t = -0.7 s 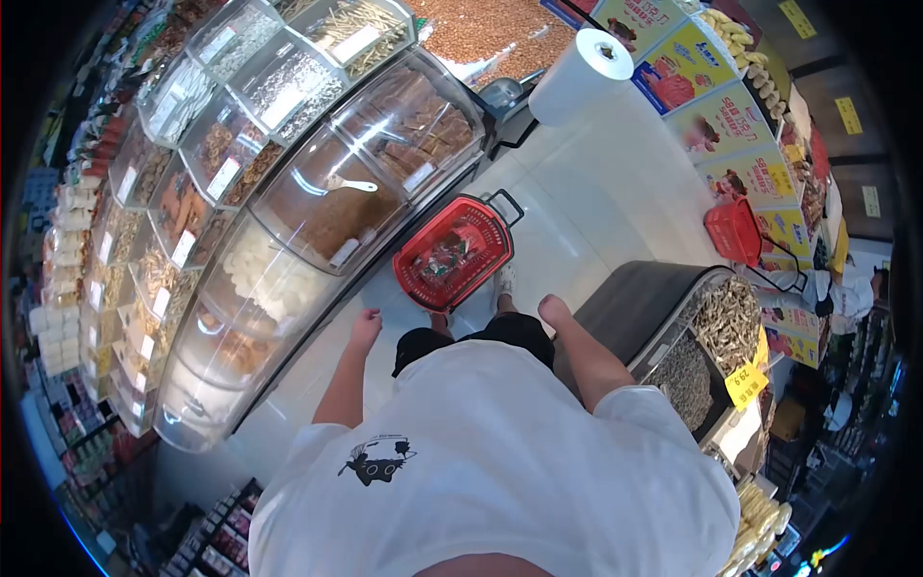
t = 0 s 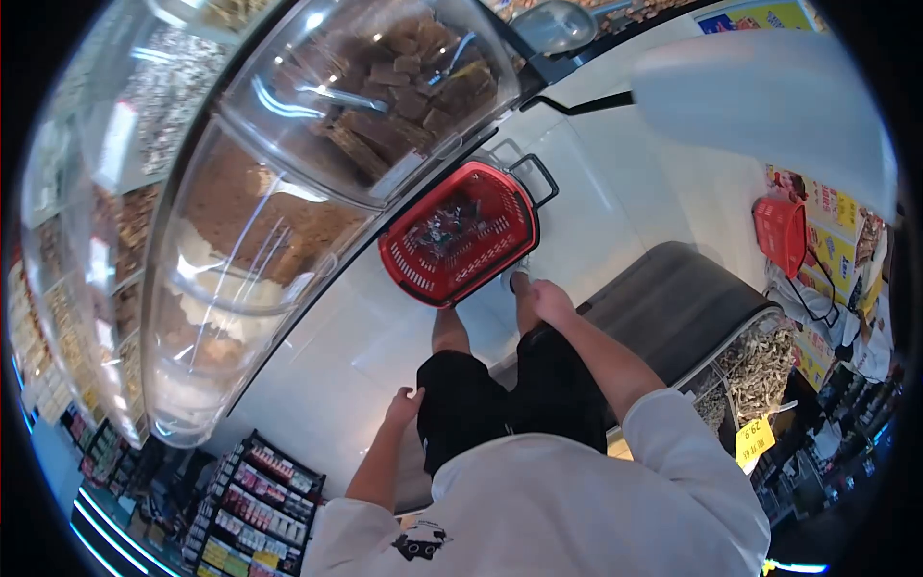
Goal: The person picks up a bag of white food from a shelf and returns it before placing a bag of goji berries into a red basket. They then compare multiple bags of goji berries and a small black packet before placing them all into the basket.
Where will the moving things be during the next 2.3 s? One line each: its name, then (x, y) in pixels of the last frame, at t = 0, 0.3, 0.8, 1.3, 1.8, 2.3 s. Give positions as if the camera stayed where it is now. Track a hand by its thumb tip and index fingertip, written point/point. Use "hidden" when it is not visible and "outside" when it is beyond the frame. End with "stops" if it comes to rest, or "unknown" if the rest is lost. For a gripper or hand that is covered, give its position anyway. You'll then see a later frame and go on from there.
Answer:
left hand: (424, 390)/(411, 393) (463, 372)/(431, 365) (450, 360)/(426, 351) (447, 358)/(424, 349) (439, 356)/(419, 348) (434, 359)/(416, 349)
right hand: (534, 296)/(531, 292) (488, 267)/(487, 263) (486, 238)/(486, 230) (460, 244)/(454, 240) (443, 232)/(440, 224) (436, 224)/(437, 220)

